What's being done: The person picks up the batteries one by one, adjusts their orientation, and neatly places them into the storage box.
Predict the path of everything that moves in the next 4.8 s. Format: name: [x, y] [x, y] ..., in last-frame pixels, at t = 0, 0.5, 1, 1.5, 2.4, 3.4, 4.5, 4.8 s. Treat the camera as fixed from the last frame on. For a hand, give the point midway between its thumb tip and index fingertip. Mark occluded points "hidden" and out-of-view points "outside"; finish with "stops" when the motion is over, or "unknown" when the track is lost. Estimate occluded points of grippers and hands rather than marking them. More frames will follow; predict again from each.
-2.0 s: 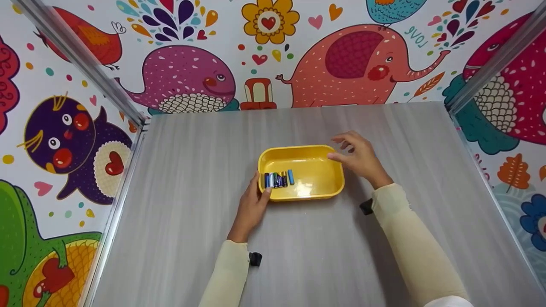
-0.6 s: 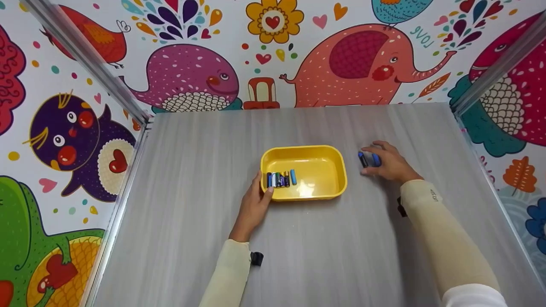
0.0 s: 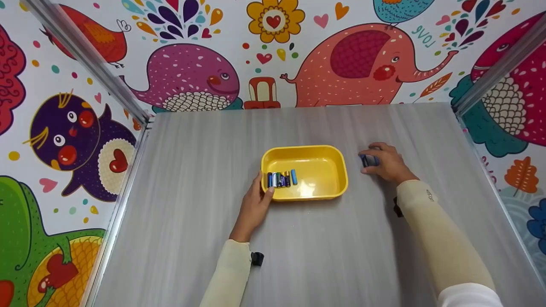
dark blue battery: [364, 160] [365, 162] [364, 160] [360, 155] [335, 155] [306, 165] [300, 169] [298, 174]
right hand: [359, 167] [360, 168] [360, 165] [355, 161] [330, 161] [302, 170] [295, 174] [294, 180]

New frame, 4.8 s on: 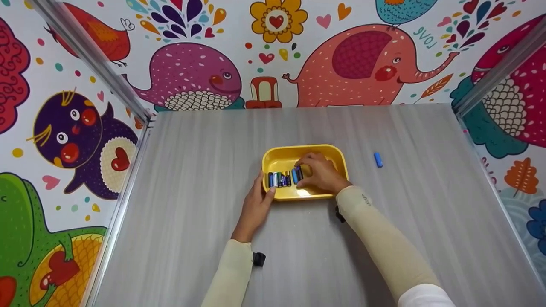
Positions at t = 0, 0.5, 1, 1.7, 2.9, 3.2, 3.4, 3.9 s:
right hand: [295, 180] [295, 181] [293, 183] [291, 183] [334, 146] [348, 149] [357, 153] [371, 162]

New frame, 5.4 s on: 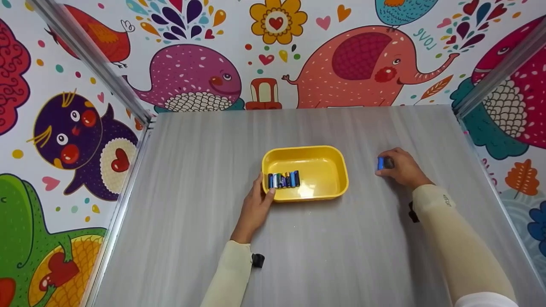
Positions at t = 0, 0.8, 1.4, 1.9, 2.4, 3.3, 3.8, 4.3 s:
bright blue battery: [381, 163] [371, 157] [342, 153] [315, 162] [305, 168] [302, 173] stops
right hand: [376, 170] [366, 163] [338, 159] [311, 167] [302, 173] [298, 179] stops

